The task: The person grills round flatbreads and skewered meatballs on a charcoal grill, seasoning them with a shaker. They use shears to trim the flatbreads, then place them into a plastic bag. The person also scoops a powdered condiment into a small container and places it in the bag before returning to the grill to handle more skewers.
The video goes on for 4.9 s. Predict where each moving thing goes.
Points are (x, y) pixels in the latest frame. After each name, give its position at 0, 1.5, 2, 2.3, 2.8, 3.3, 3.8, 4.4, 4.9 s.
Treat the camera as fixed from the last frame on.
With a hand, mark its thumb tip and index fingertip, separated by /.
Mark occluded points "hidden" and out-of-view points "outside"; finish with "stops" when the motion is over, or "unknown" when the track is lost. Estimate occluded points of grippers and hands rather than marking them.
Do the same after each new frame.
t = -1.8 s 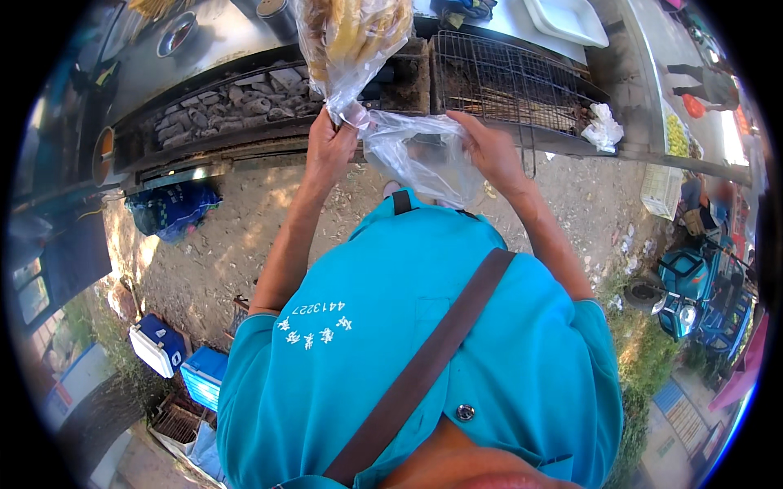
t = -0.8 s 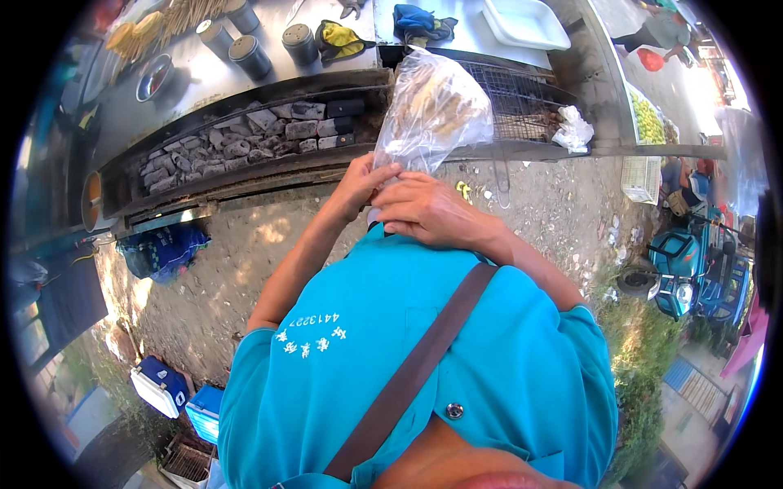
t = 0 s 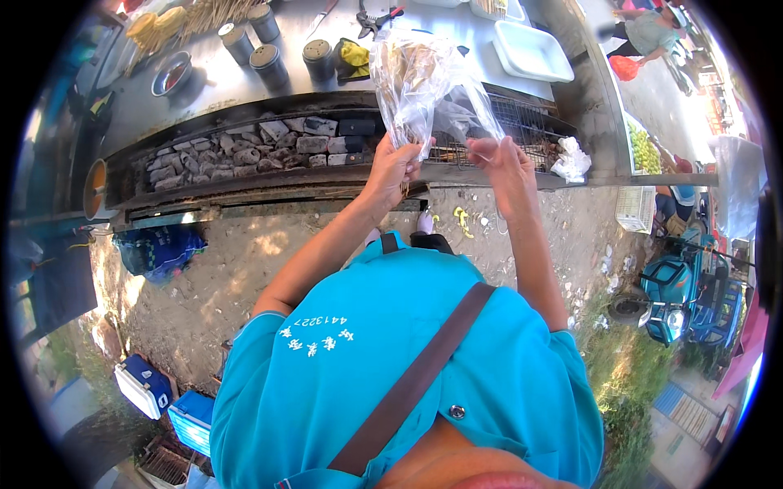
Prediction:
bunch of skewered flatbreads wrapped in plastic: (409, 76) outside outside outside outside hidden hidden hidden hidden
clear plastic takeaway bag: (434, 88) outside outside outside outside hidden hidden hidden hidden
metal seasoning shaker: (318, 61) (318, 61) (318, 61) (318, 61) (327, 62) (347, 145) (242, 290) (143, 338) (124, 343)
metal seasoning shaker: (270, 67) (270, 67) (270, 67) (270, 67) (278, 44) stops
perforated metal shaker lid: (317, 50) (317, 50) (317, 50) (317, 50) (331, 51) (364, 134) (235, 281) (135, 336) (117, 345)
left hand: (421, 147)/(420, 132) (364, 349)/(370, 352) (341, 318)/(335, 313) (262, 132)/(238, 116) (273, 47)/(278, 28) (344, 179)/(327, 128) (271, 307)/(245, 259) (159, 336)/(143, 330) (127, 338)/(125, 342)
right hand: (507, 136)/(487, 144) outside outside (358, 19)/outside (332, 71)/(336, 43) (342, 151)/(368, 115) (243, 308)/(227, 265) (139, 333)/(136, 313) (232, 234)/(238, 227)

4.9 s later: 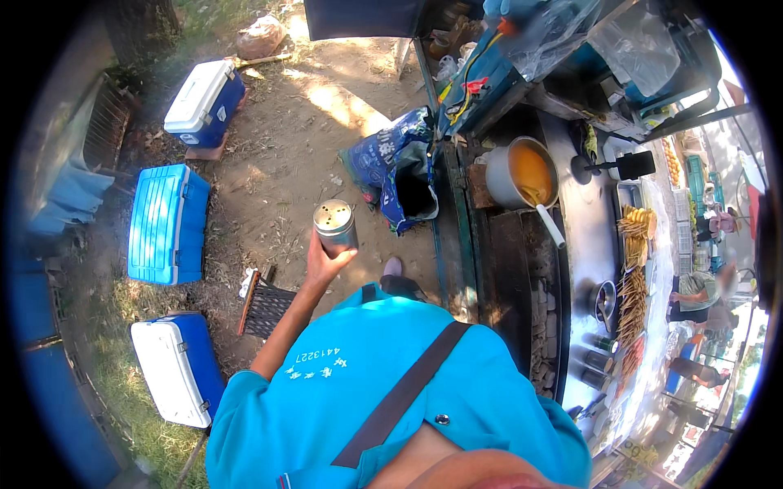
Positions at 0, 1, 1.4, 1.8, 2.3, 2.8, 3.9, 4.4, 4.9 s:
metal seasoning shaker: (335, 229) (314, 57) (432, 35) (503, 65) stops
perforated metal shaker lid: (333, 216) (322, 47) (438, 27) (459, 36) (485, 49) (506, 62) stops
dark round metal lid: hidden hidden hidden hidden (473, 30) (473, 55) (494, 38) (498, 27) (498, 27)
left hand: (355, 254)/(330, 220) (308, 72)/(311, 52) (322, 38)/(326, 32) (361, 31)/(367, 27) (422, 35)/(427, 36) (447, 69)/(448, 68) (470, 72)/(476, 71) (424, 51)/(421, 50) (437, 33)/(437, 37)
right hand: (455, 347)/(457, 344) (312, 56)/(326, 48) (430, 35)/(449, 35) (495, 66)/(510, 65) (483, 48)/(496, 47) (431, 46)/(432, 51) (424, 54)/(424, 58) (442, 44)/(443, 47) (478, 42)/(477, 47)

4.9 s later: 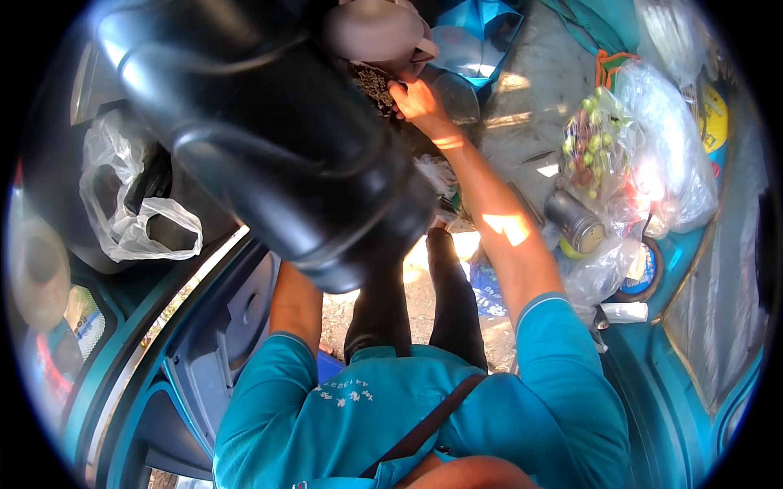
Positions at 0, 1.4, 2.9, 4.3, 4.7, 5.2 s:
container of bamboo skewers: (377, 90) (416, 113) stops
small open jar of brown spice: hidden (363, 131) hidden (357, 116) stops
large plastic jar of seasoning powder: (286, 100) (286, 100) (308, 119) (389, 169) (399, 175) (429, 196)
yellow jar lid: (273, 97) (273, 97) (301, 114) (386, 167) (413, 198) (435, 231)
small crumpled plastic bag: (436, 174) (408, 169) hidden (438, 180) stops
left hand: (303, 127)/(307, 120) (356, 135)/(354, 133) (311, 130)/(274, 131) (382, 181)/(358, 171) (416, 199)/(393, 177) (424, 180)/(405, 156)
right hand: (392, 87)/(397, 84) (407, 174)/(405, 161) (318, 109)/(331, 76) (407, 170)/(415, 157) (413, 164)/(423, 150) (436, 195)/(452, 187)

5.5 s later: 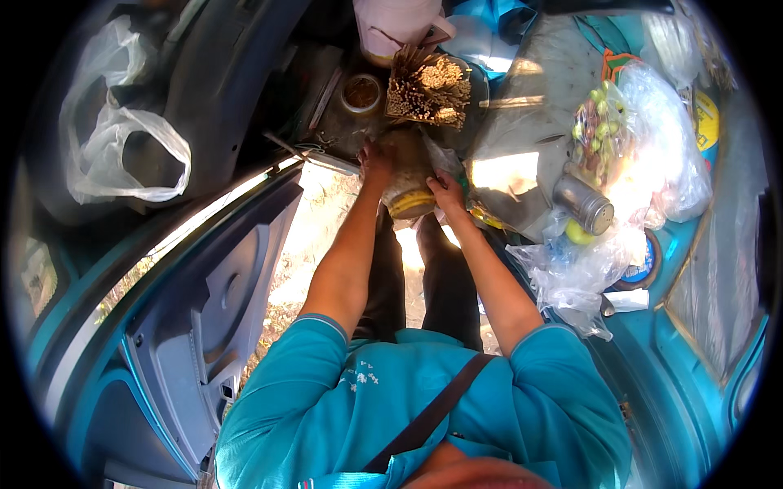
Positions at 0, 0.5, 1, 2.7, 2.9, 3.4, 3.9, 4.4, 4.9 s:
large plastic jar of seasoning powder: (407, 175) (384, 147) stops
yellow jar lid: (412, 204) (382, 144) (383, 143) (392, 178) (530, 126) (635, 176) (630, 192) stops
clear plastic bag with handles: hidden hidden hidden hidden hidden hidden (589, 303) (599, 316) (581, 369)
left hand: (392, 151)/(371, 138) (390, 162)/(360, 154) (384, 154)/(357, 139) (361, 181)/(365, 174) (416, 177)/(416, 162) (473, 214)/(479, 197) (616, 272)/(613, 274) (632, 278)/(631, 275) (610, 334)/(603, 337)
right hand: (428, 177)/(436, 169) (399, 144)/(405, 126) (404, 138)/(407, 129) (402, 184)/(411, 167) (530, 166)/(549, 154) (595, 196)/(607, 188) (545, 414)/(552, 409) (524, 417)/(528, 407) (562, 379)/(575, 365)

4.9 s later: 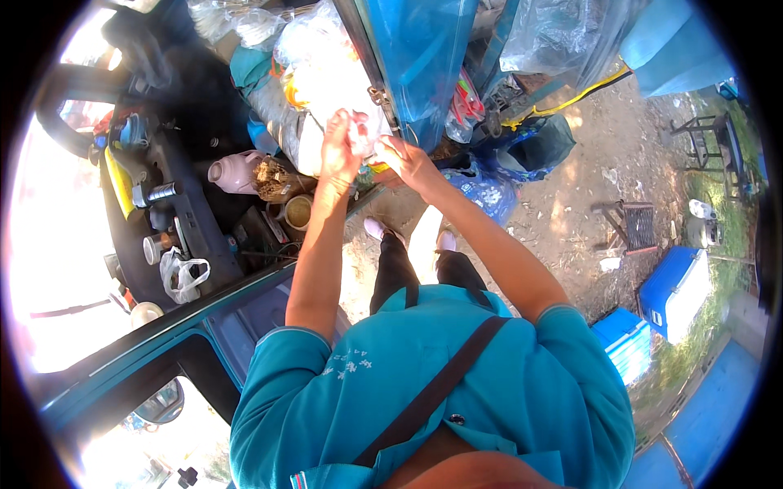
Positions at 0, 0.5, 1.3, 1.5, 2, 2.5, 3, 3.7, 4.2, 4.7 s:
clear plastic bag with handles: (365, 137) (348, 158) (459, 281) (463, 272) (464, 258) (456, 257) (442, 264) (421, 235) (347, 180) (348, 197)
thin translucent plastic bag: hidden hidden (401, 199) (401, 199) (400, 206) (399, 212) (352, 141) (406, 116) (377, 121) (377, 121)
left hand: (340, 115)/(351, 117) (380, 161)/(378, 155) (411, 224)/(403, 216) (401, 204)/(389, 208) (401, 201)/(393, 205) (407, 207)/(407, 206) (385, 138)/(387, 131) (439, 131)/(442, 120) (333, 196)/(346, 203) (328, 205)/(331, 204)
right hand: (384, 152)/(380, 138) (356, 159)/(346, 155) (478, 268)/(482, 269) (484, 260)/(487, 264) (484, 250)/(486, 254) (478, 249)/(482, 252) (463, 254)/(469, 257) (431, 237)/(436, 237) (376, 198)/(380, 199) (386, 170)/(390, 169)

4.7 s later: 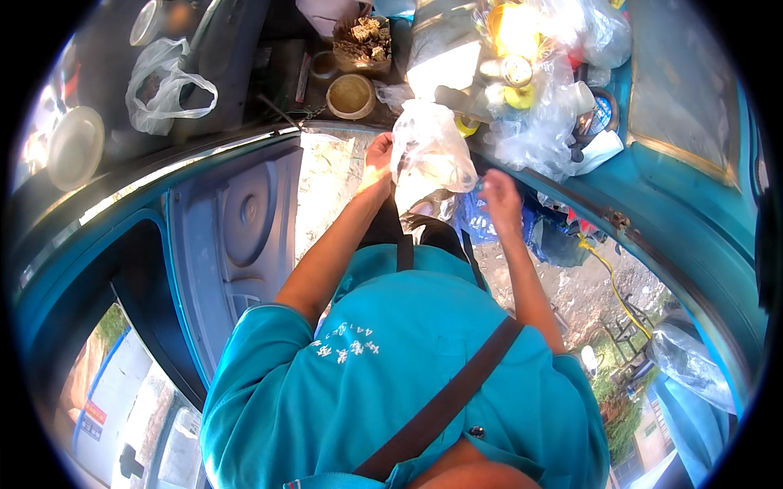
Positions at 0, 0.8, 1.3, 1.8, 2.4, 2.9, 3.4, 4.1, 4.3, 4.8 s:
metal seasoning shaker: (509, 71) (509, 71) (507, 75) (491, 71) (419, 134) (412, 285) (498, 358) (603, 386) (618, 376) (640, 381)
perforated metal shaker lid: (517, 71) (517, 71) (515, 76) (500, 70) (443, 126) (438, 273) (521, 366) (616, 404) (639, 397) (611, 372)
clear plastic bag with handles: (431, 153) (461, 157) (541, 130) (528, 102) (478, 153) (487, 249) (544, 349) (618, 390) (634, 395) (596, 378)
left hand: (403, 137)/(404, 136) (453, 235)/(466, 227) (493, 92)/(498, 58) (487, 100)/(489, 67) (425, 161)/(429, 115) (392, 293)/(439, 227) (463, 346)/(510, 301) (589, 382)/(599, 349) (603, 387)/(612, 360) (624, 382)/(656, 365)
right hand: (493, 179)/(492, 177) (465, 136)/(449, 121) (523, 96)/(547, 90) (490, 73)/(513, 54) (430, 132)/(432, 111) (449, 248)/(446, 206) (521, 363)/(536, 333) (607, 395)/(624, 378) (624, 395)/(643, 377) (625, 361)/(617, 352)

